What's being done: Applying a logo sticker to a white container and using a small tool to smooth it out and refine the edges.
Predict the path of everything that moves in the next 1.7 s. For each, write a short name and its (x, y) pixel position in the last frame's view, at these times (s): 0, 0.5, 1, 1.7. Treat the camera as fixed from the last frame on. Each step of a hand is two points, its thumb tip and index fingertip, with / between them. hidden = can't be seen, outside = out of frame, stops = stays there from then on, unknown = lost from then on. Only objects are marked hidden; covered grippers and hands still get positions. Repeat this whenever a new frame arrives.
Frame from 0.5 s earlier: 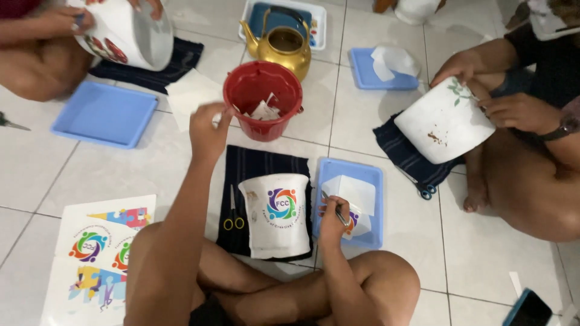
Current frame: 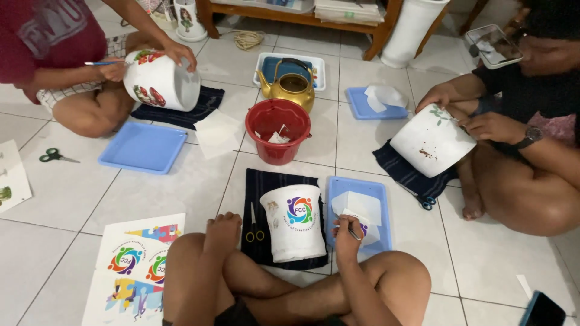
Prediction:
white container with FCC logo: (294, 223) (294, 211) (287, 216) (277, 225)
metal tweezers: (353, 231) (357, 226) (330, 230) (334, 230)
cut-out FCC logo sticker: (362, 227) (362, 227) (362, 227) (330, 217)
left hand: (239, 223)/(237, 225) (279, 245)/(266, 242) (285, 245)/(267, 253) (267, 196)/(273, 199)
right hand: (345, 218)/(341, 218) (351, 210)/(345, 209) (327, 216)/(324, 213) (332, 212)/(331, 211)

